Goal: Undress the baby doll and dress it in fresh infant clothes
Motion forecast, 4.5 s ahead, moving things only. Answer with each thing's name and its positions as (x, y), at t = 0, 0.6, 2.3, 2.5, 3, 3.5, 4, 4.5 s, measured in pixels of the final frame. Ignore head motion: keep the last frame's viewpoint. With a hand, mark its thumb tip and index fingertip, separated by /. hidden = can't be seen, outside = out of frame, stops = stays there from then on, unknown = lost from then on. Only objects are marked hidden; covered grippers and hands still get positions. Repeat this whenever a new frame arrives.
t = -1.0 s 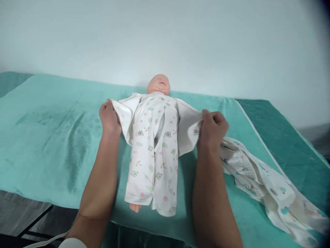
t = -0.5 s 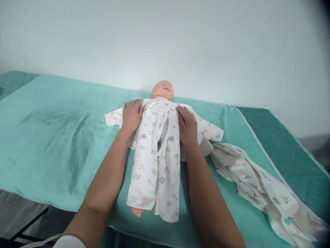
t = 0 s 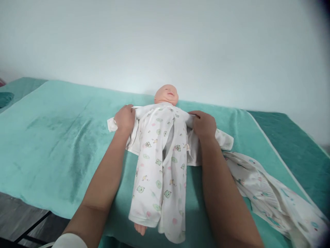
white baby shirt with pastel print: (190, 138) (191, 132) (181, 132) (191, 140) (194, 143) (192, 140) (195, 144) (197, 144)
left hand: (131, 110)/(134, 106) (137, 119)/(140, 108) (129, 117)/(123, 107) (124, 119)/(117, 106) (136, 118)/(135, 111) (128, 118)/(128, 110) (191, 125)/(191, 128) (193, 125)/(193, 122)
right hand: (195, 118)/(187, 113) (145, 113)/(145, 110) (142, 113)/(140, 109) (171, 108)/(166, 103) (190, 122)/(190, 114) (202, 122)/(201, 115) (200, 124)/(202, 121) (200, 123)/(201, 120)

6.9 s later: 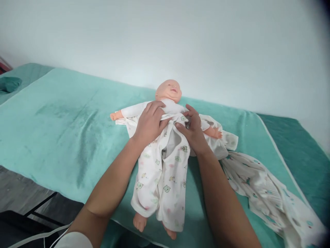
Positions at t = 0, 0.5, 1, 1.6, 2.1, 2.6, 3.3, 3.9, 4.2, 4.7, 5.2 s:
white baby pants with pastel print: (162, 167) (163, 173) (162, 177) (160, 180) (160, 176) (160, 178) (159, 183) (160, 182) (161, 180) (161, 180) (162, 199)
left hand: (170, 118)/(165, 117) (178, 130)/(167, 123) (159, 124)/(149, 132) (151, 157)/(144, 146) (146, 142)/(142, 146) (151, 164)/(143, 157) (148, 173)/(142, 167) (156, 215)/(152, 177) (157, 220)/(153, 173) (155, 202)/(153, 178) (146, 209)/(148, 193)
right hand: (175, 124)/(182, 113) (169, 134)/(177, 122) (189, 130)/(199, 144) (179, 167)/(182, 151) (183, 159)/(193, 164) (176, 170)/(177, 161) (173, 178)/(176, 170) (160, 223)/(181, 175) (162, 211)/(180, 176) (164, 202)/(177, 181) (177, 221)/(181, 202)

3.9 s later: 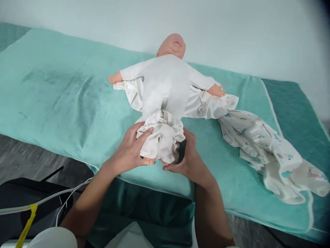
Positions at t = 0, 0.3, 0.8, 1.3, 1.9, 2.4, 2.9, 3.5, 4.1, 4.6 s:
white baby pants with pastel print: (160, 138) (161, 135) (161, 136) (160, 145) (145, 187) hidden (117, 191) (113, 178) (125, 123) (126, 129)
left hand: (157, 163)/(153, 126) (158, 166)/(154, 124) (155, 154)/(153, 132) (147, 158)/(149, 145) unknown
right hand: (160, 169)/(181, 126) (162, 160)/(180, 127) (163, 153)/(176, 134) (175, 164)/(179, 150) outside/(189, 230) unknown

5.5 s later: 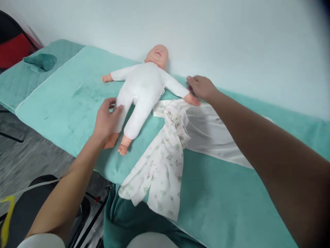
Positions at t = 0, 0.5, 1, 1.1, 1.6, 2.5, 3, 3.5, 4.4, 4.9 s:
white baby shirt with pastel print: (206, 131) (238, 148) (262, 222) (257, 220) outside (74, 190) (29, 238) (41, 231) stops
white baby pants with pastel print: (162, 158) (171, 156) (199, 209) (197, 209) outside (75, 188) (30, 237) (41, 231) stops
dark green bed skirt: (134, 220) (134, 220) (134, 220) (134, 220) (134, 220) (134, 220) (134, 220) outside hidden hidden
left hand: (123, 105)/(120, 102) (171, 170)/(174, 165) (214, 209)/(239, 209) (215, 214)/(244, 212) outside (76, 203)/(64, 196) outside/(21, 243) (88, 238)/(95, 223) unknown
right hand: (189, 79)/(188, 85) (207, 144)/(201, 138) outside/(258, 247) outside/(261, 238) outside/(173, 221) outside/(146, 238) outside outside unknown

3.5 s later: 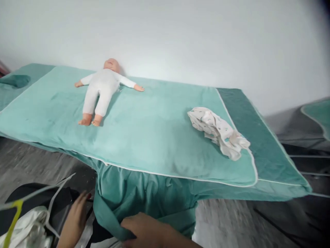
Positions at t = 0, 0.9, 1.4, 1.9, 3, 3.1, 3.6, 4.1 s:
dark green bed skirt: (147, 201) hidden hidden (144, 224) (143, 209) stops

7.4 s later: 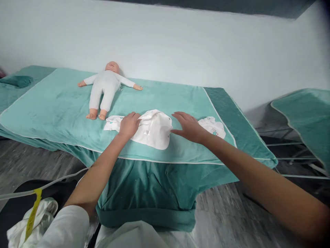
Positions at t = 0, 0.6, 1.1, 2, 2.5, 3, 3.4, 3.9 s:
white baby shirt with teal print: (150, 129) (148, 124) (150, 112) (149, 125) (152, 113) stops
left hand: (140, 120)/(141, 119) (146, 103)/(145, 100) (110, 100)/(112, 92) (144, 117)/(145, 115) (144, 104)/(142, 96) (147, 104)/(143, 99) (150, 117)/(147, 111) (149, 186)/(153, 187)
right hand: (171, 129)/(171, 116) (163, 90)/(153, 90) (184, 101)/(176, 98) (150, 117)/(151, 111) (155, 107)/(158, 96) (157, 105)/(157, 99) (153, 116)/(151, 109) (165, 126)/(168, 120)

